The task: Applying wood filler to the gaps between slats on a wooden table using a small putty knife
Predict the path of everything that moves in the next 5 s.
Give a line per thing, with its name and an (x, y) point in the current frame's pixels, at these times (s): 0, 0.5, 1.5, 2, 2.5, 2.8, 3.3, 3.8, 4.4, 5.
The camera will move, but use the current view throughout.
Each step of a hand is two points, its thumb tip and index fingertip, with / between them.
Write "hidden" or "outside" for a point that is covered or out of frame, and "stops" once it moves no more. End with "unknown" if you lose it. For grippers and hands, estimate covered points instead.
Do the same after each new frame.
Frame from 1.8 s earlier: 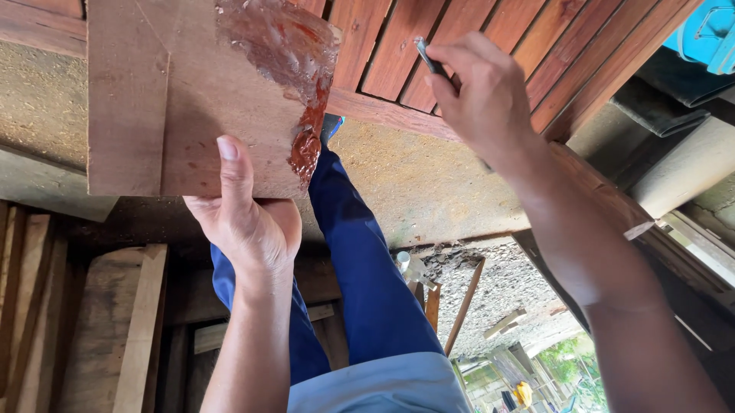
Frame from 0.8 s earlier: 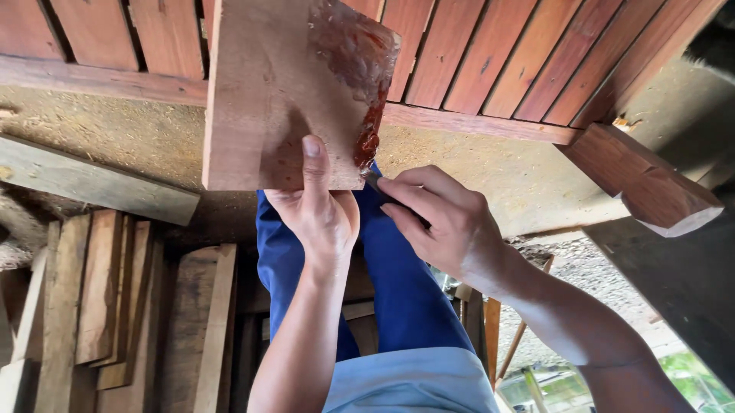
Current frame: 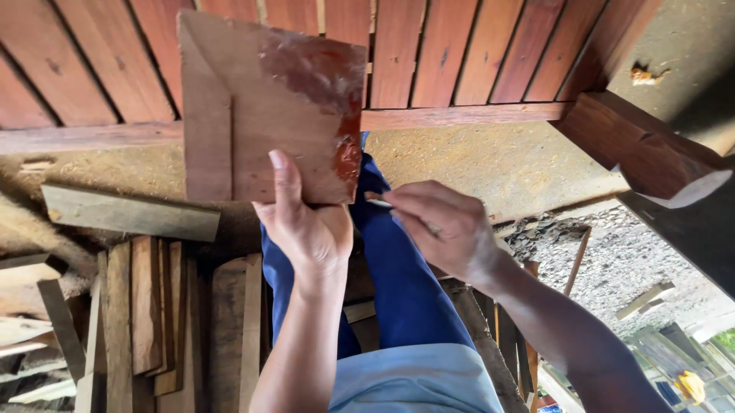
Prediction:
square wooden board with red filler: (273, 112) (256, 109) (167, 118) (161, 126) (198, 155) (241, 152) (246, 145) (232, 124) (228, 131) (212, 127)
small putty knife with black handle: (396, 209) (371, 209) (433, 77) (400, 125) (382, 223) (380, 242) (390, 275) (359, 247) (364, 231) (439, 65)
left hand: (269, 148)/(248, 137) (258, 147)/(230, 137) (184, 169)/(155, 145) (178, 177)/(148, 153) (199, 187)/(189, 174) (256, 198)/(223, 186) (225, 185)/(212, 164) (205, 157)/(203, 144) (229, 169)/(204, 152) (225, 181)/(196, 152)
right hand: (390, 212)/(382, 207) (375, 204)/(361, 202) (411, 65)/(398, 57) (381, 100)/(382, 78) (364, 225)/(357, 203) (374, 240)/(363, 232) (367, 251)/(358, 230) (332, 237)/(325, 225) (365, 226)/(349, 225) (427, 60)/(406, 52)

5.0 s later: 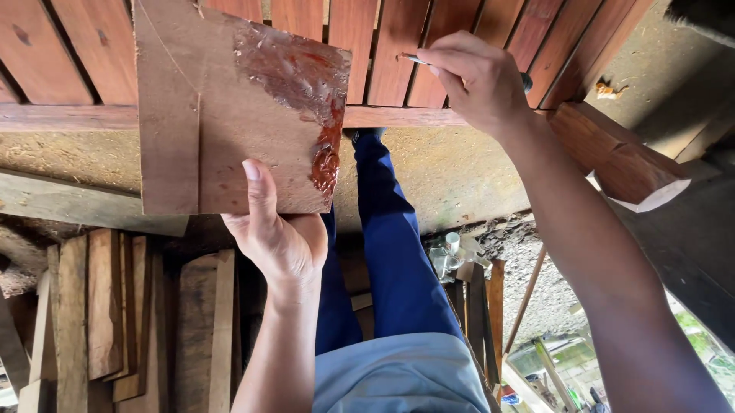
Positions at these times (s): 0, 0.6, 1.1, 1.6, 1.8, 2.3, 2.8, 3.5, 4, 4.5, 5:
square wooden board with red filler: (239, 115) (219, 118) (220, 111) (268, 94) (280, 99) (310, 107) (402, 35) (577, 24) (589, 50) (571, 77) (535, 4)
small putty knife with black handle: (450, 68) (448, 80) (427, 121) (427, 218) (425, 229) (448, 255) (525, 245) (522, 176) (508, 181) (493, 183) (471, 149)
left hand: (251, 170)/(218, 139) (234, 178)/(199, 149) (232, 173)/(197, 146) (266, 151)/(227, 122) (276, 153)/(235, 125) (282, 156)/(264, 129) (382, 94)/(369, 49) (550, 45)/(559, 4) (542, 81)/(546, 49) (536, 96)/(535, 79) (517, 15)/outside
right hand: (438, 62)/(420, 52) (424, 72)/(419, 59) (410, 105)/(407, 84) (412, 216)/(407, 191) (405, 224)/(396, 203) (413, 235)/(412, 228) (515, 241)/(509, 227) (517, 168)/(524, 158) (501, 172)/(505, 165) (491, 172)/(496, 163) (463, 138)/(466, 126)

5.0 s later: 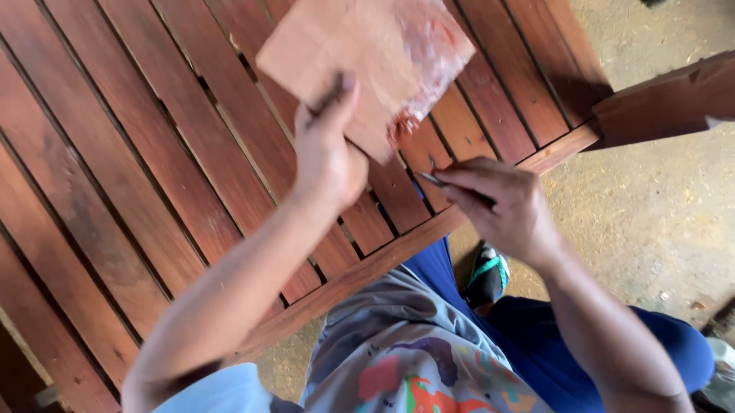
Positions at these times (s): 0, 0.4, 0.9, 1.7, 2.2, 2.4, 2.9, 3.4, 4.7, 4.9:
square wooden board with red filler: (365, 60) (333, 70) (308, 58) (189, 195) (161, 225) (182, 234) (199, 377) (177, 386) (241, 141) (302, 103)
small putty knife with black handle: (462, 190) (439, 171) (429, 155) (351, 250) (359, 292) (354, 285) (223, 247) (163, 238) (463, 66) (506, 179)
left hand: (355, 73)/(351, 67) (292, 60)/(302, 52) (259, 60)/(277, 41) (192, 234)/(183, 211) (169, 264)/(162, 242) (175, 275)/(177, 242) outside/(201, 387) outside/(170, 394) (224, 191)/(223, 161) (284, 161)/(281, 125)
right hand: (443, 187)/(434, 175) (423, 176)/(407, 171) (416, 153)/(403, 135) (341, 248)/(317, 243) (331, 274)/(306, 261) (328, 270)/(300, 250) (187, 239)/(156, 219) (147, 240)/(116, 234) (434, 41)/(419, 3) (481, 184)/(481, 157)

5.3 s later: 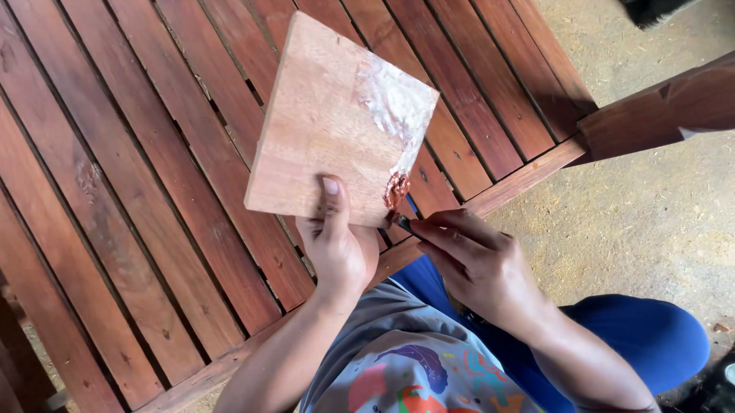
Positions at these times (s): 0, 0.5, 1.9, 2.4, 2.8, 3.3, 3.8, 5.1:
square wooden board with red filler: (341, 126) (354, 149) (289, 163) (299, 176) (298, 175) (292, 170) (274, 149) (264, 122)
small putty knife with black handle: (427, 237) (430, 241) (414, 250) (392, 257) (408, 292) (403, 249) (430, 212) (428, 171)
left hand: (330, 172)/(318, 148) (328, 176)/(333, 153) (276, 198)/(271, 177) (274, 200)/(283, 184) (271, 204)/(281, 186) (280, 212)/(272, 191) (254, 168)/(253, 149) (245, 136)/(250, 120)
right hand: (419, 238)/(410, 228) (424, 245)/(416, 232) (399, 257)/(381, 256) (387, 260)/(376, 254) (396, 273)/(382, 265) (394, 250)/(382, 245) (416, 213)/(400, 204) (407, 181)/(393, 185)

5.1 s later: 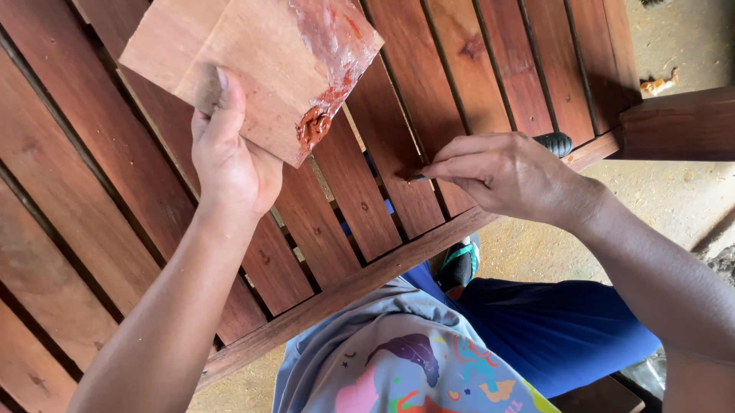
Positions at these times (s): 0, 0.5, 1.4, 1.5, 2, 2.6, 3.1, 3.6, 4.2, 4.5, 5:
square wooden board with red filler: (255, 60) (252, 62) (250, 74) (251, 75) (253, 76) (250, 77) (250, 77) (250, 78) (254, 74) (262, 64) (425, 131)
small putty knife with black handle: (477, 163) (476, 160) (467, 236) (466, 237) (493, 242) (473, 140) (473, 133) (487, 224) (510, 248) (623, 223) (526, 284)
left hand: (225, 81)/(229, 51) (224, 79)/(228, 52) (224, 78)/(231, 57) (224, 78)/(230, 55) (231, 78)/(233, 69) (226, 81)/(230, 60) (225, 80)/(233, 59) (227, 77)/(231, 54) (231, 77)/(238, 61) (244, 90)/(244, 55) (413, 215)/(382, 168)
right hand: (445, 171)/(426, 174) (443, 173)/(426, 174) (424, 209)/(417, 185) (423, 210)/(415, 187) (439, 211)/(433, 191) (438, 164)/(419, 174) (445, 153)/(417, 173) (438, 203)/(426, 182) (445, 218)/(443, 210) (591, 199)/(606, 157) (504, 287)/(503, 259)

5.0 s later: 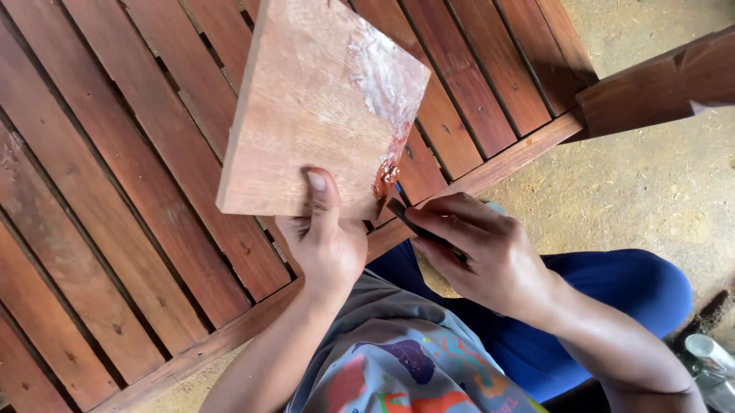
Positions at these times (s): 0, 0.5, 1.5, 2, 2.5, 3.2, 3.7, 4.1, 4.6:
square wooden board with red filler: (322, 112) (324, 127) (289, 99) (249, 53) (253, 53) stops
small putty knife with black handle: (431, 234) (421, 229) (471, 199) (495, 170) (489, 167) (481, 176) (475, 173) (470, 172) (466, 172)
left hand: (317, 178)/(300, 148) (294, 173)/(296, 134) (267, 124)/(262, 91) (209, 75)/(230, 51) (221, 79)/(234, 58) (225, 78)/(239, 56) (234, 79)/(239, 61) (241, 83)/(246, 57) (240, 81)/(243, 58)
right hand: (414, 240)/(407, 214) (414, 239)/(408, 221) (455, 200)/(440, 183) (479, 170)/(462, 153) (477, 175)/(464, 152) (465, 182)/(449, 164) (459, 181)/(444, 163) (453, 179)/(439, 162) (452, 180)/(437, 162)

